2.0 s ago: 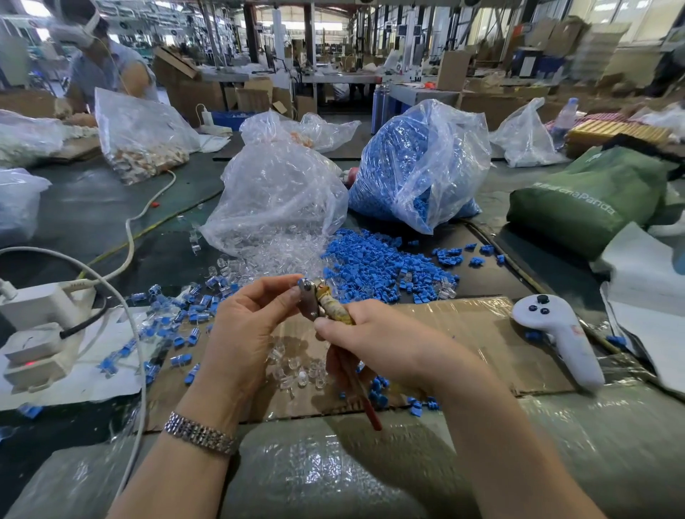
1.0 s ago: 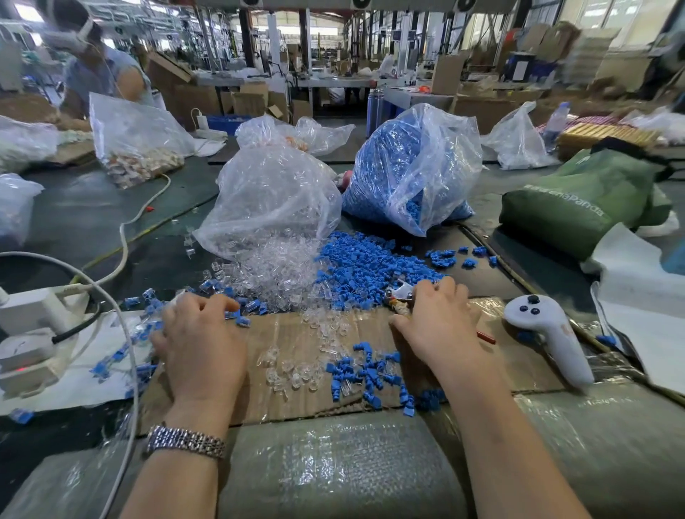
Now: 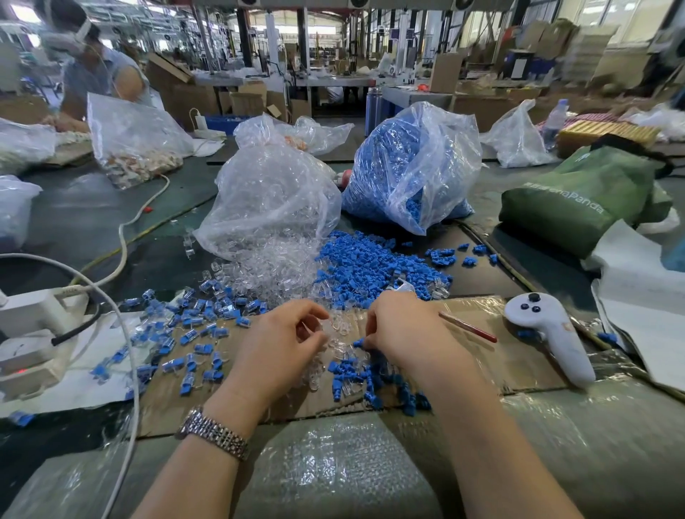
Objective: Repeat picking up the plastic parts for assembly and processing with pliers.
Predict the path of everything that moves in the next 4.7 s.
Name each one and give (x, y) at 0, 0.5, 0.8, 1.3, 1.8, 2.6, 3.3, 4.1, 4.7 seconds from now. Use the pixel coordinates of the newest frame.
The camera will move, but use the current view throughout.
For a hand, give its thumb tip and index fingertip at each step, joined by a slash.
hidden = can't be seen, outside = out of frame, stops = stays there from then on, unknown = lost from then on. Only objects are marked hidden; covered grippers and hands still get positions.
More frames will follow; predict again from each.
red-handled pliers: (444, 317) (444, 317) (444, 317) (444, 317) (444, 317) (410, 300) (329, 313) (330, 328) (408, 299)
small blue plastic part: (359, 344) (344, 309) (323, 293) (319, 306) (321, 309) (315, 303) (289, 279) (303, 294) hidden
left hand: (327, 332)/(330, 319) (308, 319)/(309, 307) (306, 318)/(307, 303) (312, 313)/(314, 300) (315, 316)/(324, 305) (310, 313)/(318, 304) (283, 292)/(287, 278) (297, 307)/(303, 293) (257, 304)/(257, 295)
right hand: (373, 334)/(370, 331) (348, 310)/(342, 307) (334, 295)/(325, 288) (325, 306)/(323, 303) (326, 309)/(325, 310) (404, 316)/(424, 303) (320, 328)/(323, 340) (301, 324)/(319, 355) (382, 315)/(412, 317)

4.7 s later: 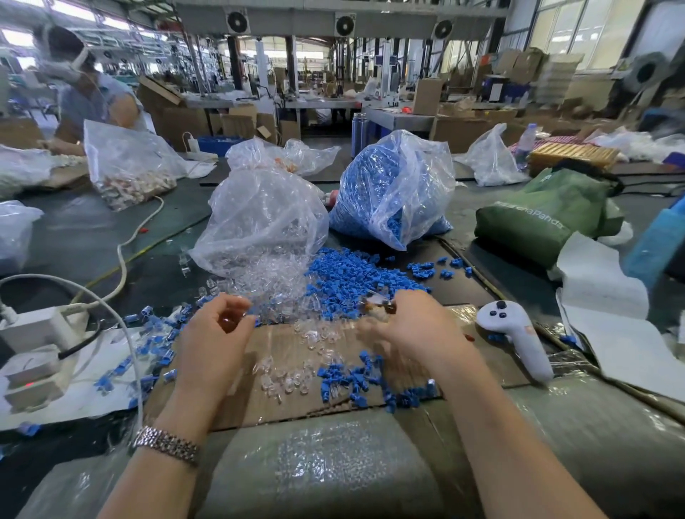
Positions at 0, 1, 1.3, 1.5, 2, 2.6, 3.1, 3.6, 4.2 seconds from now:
red-handled pliers: (387, 308) (426, 330) (426, 330) (426, 330) (426, 330) (426, 330) (426, 330) (391, 316) (360, 299)
small blue plastic part: hidden hidden hidden hidden (318, 322) (316, 319) (315, 326) (314, 322) (288, 304)
left hand: (252, 316)/(253, 308) (334, 351)/(330, 350) (336, 351)/(328, 350) (325, 336)/(317, 338) (309, 324)/(313, 318) (308, 330)/(314, 318) (311, 338)/(317, 322) (307, 335)/(313, 321) (280, 319)/(288, 304)
right hand: (366, 323)/(393, 325) (381, 343)/(376, 346) (373, 339)/(369, 337) (355, 335)/(350, 336) (325, 315)/(321, 315) (322, 317)/(318, 316) (320, 323)/(317, 323) (377, 322)/(402, 304) (355, 318)/(360, 330)

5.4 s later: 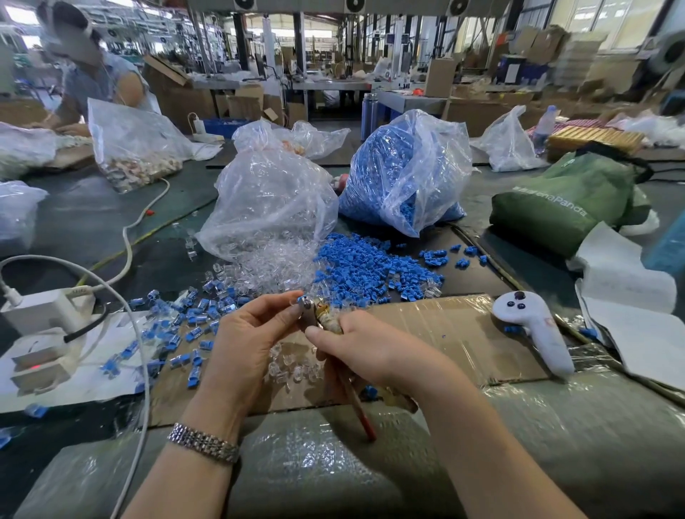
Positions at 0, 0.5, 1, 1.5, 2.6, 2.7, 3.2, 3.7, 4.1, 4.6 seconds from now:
red-handled pliers: (327, 325) (336, 324) (355, 303) (396, 306) (450, 334) (450, 334) (450, 334) (450, 334) (450, 334) (398, 313)
small blue plastic part: (299, 302) (301, 301) (260, 294) hidden hidden hidden hidden hidden hidden hidden
small blue plastic part: hidden hidden hidden hidden hidden hidden (336, 308) (330, 319) (331, 320) (321, 298)
left hand: (297, 311)/(302, 295) (296, 313)/(303, 297) (268, 302)/(266, 292) (301, 324)/(303, 316) (325, 335)/(318, 344) (326, 337)/(318, 344) (318, 325)/(330, 320) (326, 333)/(335, 318) (326, 332)/(333, 318) (315, 312)/(321, 302)
right hand: (303, 329)/(320, 355) (305, 325)/(328, 360) (331, 311)/(348, 336) (374, 317)/(405, 313) (366, 331)/(368, 333) (369, 329)/(367, 329) (343, 307)/(339, 307) (336, 317)/(333, 321) (343, 314)/(341, 305) (391, 320)/(412, 326)

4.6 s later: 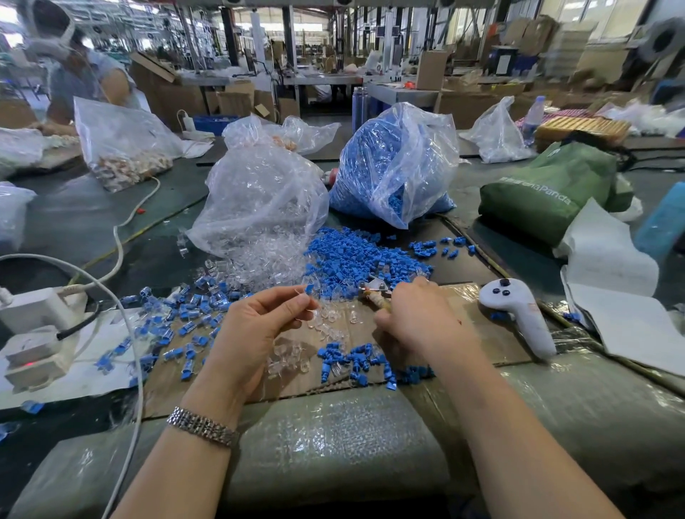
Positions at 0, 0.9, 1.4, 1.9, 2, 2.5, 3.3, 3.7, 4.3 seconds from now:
red-handled pliers: (383, 301) (327, 316) (322, 318) (393, 300) (392, 300) (432, 312) stops
small blue plastic part: (309, 289) (294, 289) hidden hidden hidden hidden hidden hidden hidden
small blue plastic part: hidden hidden hidden hidden hidden hidden (334, 306) (319, 310) (324, 309)
left hand: (303, 302)/(310, 292) (293, 300)/(300, 288) (292, 297)/(300, 288) (232, 306)/(231, 288) (264, 312)/(267, 304) (329, 325)/(339, 312) (315, 312)/(318, 312) (309, 311)/(318, 311) (325, 322)/(329, 308)
right hand: (381, 309)/(400, 314) (316, 330)/(329, 345) (304, 320)/(317, 350) (385, 309)/(408, 308) (379, 310)/(407, 311) (323, 337)/(328, 341) (339, 299)/(334, 300) (326, 302)/(321, 305) (331, 302)/(327, 305)

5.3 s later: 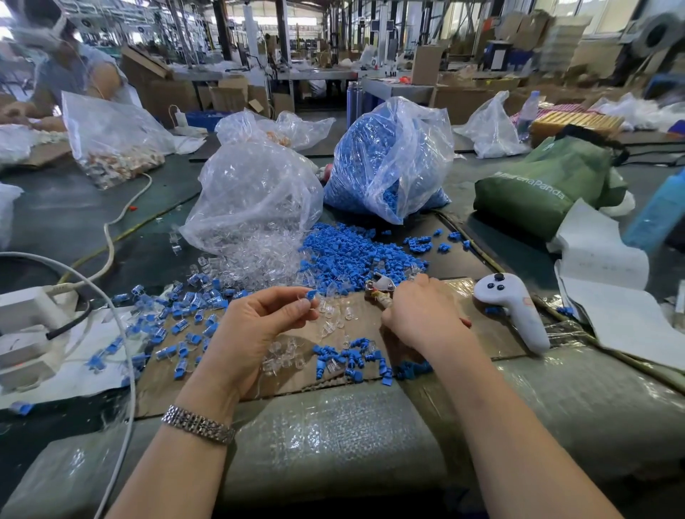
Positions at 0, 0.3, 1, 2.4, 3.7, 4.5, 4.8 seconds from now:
red-handled pliers: (390, 295) (393, 274) (319, 311) (374, 295) (419, 306) stops
small blue plastic part: (311, 294) (299, 286) (289, 286) hidden hidden hidden hidden
small clear plastic part: (314, 302) (302, 294) hidden hidden hidden hidden hidden
left hand: (304, 307)/(311, 292) (293, 298)/(298, 286) (285, 297)/(290, 285) (305, 323)/(307, 318) (301, 314)/(308, 299) (311, 316)/(319, 303) (309, 314)/(318, 303)
right hand: (388, 307)/(404, 302) (378, 286)/(387, 297) (307, 327)/(323, 342) (371, 311)/(374, 301) (322, 291)/(315, 290) (317, 305)/(313, 302) (314, 306)/(311, 305)

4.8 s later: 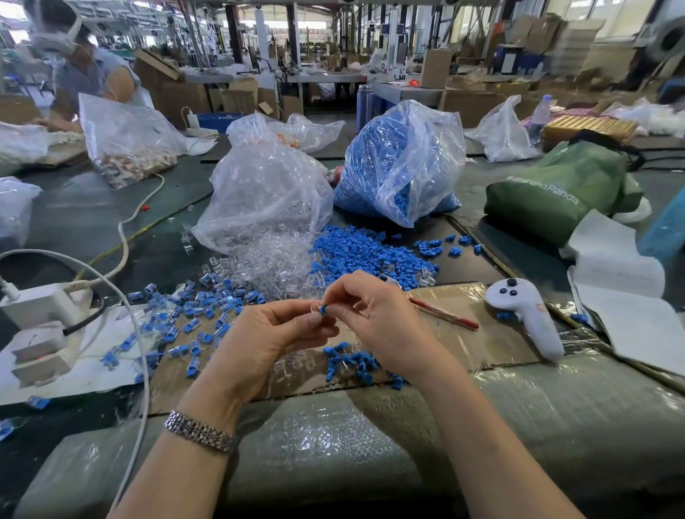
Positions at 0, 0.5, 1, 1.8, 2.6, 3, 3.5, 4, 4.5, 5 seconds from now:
red-handled pliers: (431, 310) (400, 301) (396, 278) (325, 318) (393, 287) (403, 300) (435, 314) stops
small blue plastic part: (322, 309) (306, 295) (296, 287) (296, 292) hidden hidden hidden hidden hidden hidden
small clear plastic part: (317, 309) (310, 301) (300, 295) hidden hidden hidden hidden hidden hidden hidden
left hand: (322, 316)/(331, 305) (299, 306)/(309, 296) (287, 302)/(296, 291) (291, 305)/(300, 291) (229, 297)/(206, 276) (298, 322)/(298, 322) (312, 339)/(299, 343) (298, 316)/(293, 316) (304, 321)/(299, 306) (308, 322)/(313, 308)
right hand: (326, 308)/(323, 307) (387, 315)/(414, 309) (380, 289)/(394, 306) (312, 331)/(326, 348) (376, 301)/(407, 307) (383, 307)/(409, 287) (334, 335)/(328, 335) (326, 308)/(331, 308) (318, 296)/(316, 295) (314, 303)/(310, 305)

